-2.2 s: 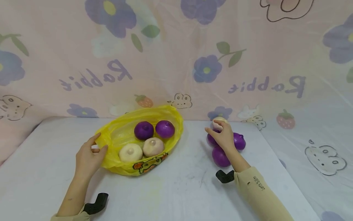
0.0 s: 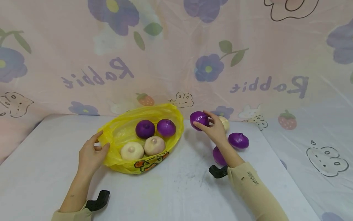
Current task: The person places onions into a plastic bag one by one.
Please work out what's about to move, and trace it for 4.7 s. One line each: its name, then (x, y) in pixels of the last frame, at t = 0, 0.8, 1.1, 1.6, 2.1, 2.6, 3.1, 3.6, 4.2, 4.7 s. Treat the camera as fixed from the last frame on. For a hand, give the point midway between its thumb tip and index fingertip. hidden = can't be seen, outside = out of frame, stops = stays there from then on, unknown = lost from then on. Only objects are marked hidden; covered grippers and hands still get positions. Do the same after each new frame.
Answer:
purple onion: (199, 120) (180, 115) (174, 115) (158, 117) (143, 122) (132, 127) (126, 130) (123, 132) stops
right hand: (201, 116) (182, 111) (174, 111) (157, 114) (142, 118) (130, 124) (124, 128) (122, 130) (136, 127) (155, 124)

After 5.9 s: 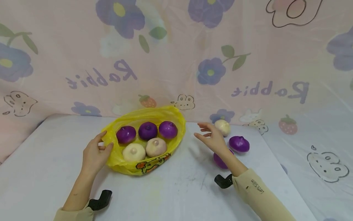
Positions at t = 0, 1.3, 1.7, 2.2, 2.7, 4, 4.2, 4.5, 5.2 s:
large purple onion: (222, 159) (222, 159) (224, 157) (224, 157) (223, 156) (209, 140) (203, 136) (195, 133) (173, 126)
right hand: (198, 130) (219, 147) (221, 152) (222, 155) (221, 155) (206, 138) (200, 135) (192, 131) (170, 123)

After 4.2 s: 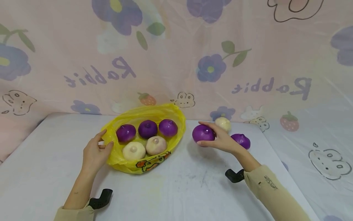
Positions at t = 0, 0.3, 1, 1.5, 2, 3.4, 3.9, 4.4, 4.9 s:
large purple onion: (204, 134) (195, 131) (173, 125) (162, 124) (150, 127) (141, 132) (140, 136) stops
right hand: (200, 133) (192, 129) (170, 121) (159, 122) (147, 125) (139, 130) (138, 136) (143, 131) (156, 123)

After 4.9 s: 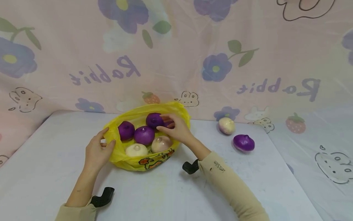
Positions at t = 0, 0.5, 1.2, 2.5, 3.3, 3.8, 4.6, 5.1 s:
white onion: (227, 126) (227, 126) (227, 126) (225, 124) (223, 124) (218, 123) (212, 117) (202, 112)
right hand: (160, 123) (173, 119) (193, 117) (223, 118) (225, 121) (221, 121) (213, 115) (203, 109)

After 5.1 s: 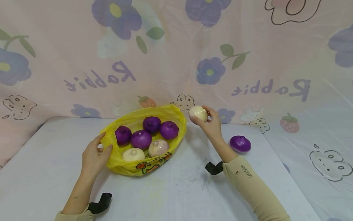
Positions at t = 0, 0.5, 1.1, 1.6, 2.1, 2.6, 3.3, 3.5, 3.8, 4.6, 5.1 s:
white onion: (198, 115) (186, 111) (167, 114) (151, 119) (140, 122) (136, 122) stops
right hand: (199, 112) (187, 108) (166, 110) (151, 115) (139, 117) (135, 118) (139, 118) (143, 118) (149, 118) (183, 118) (202, 122)

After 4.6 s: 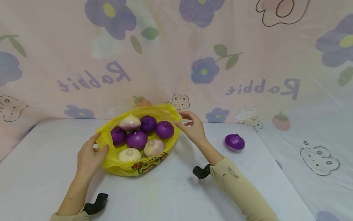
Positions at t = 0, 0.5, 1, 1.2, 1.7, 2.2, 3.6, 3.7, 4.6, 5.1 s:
squat purple onion: (234, 142) (234, 142) (234, 142) (234, 142) (234, 142) (233, 141) (210, 128) (207, 126) (177, 119) (163, 124)
right hand: (178, 118) (197, 121) (215, 126) (220, 128) (231, 132) (234, 137) (212, 126) (209, 123) (179, 116) (163, 121)

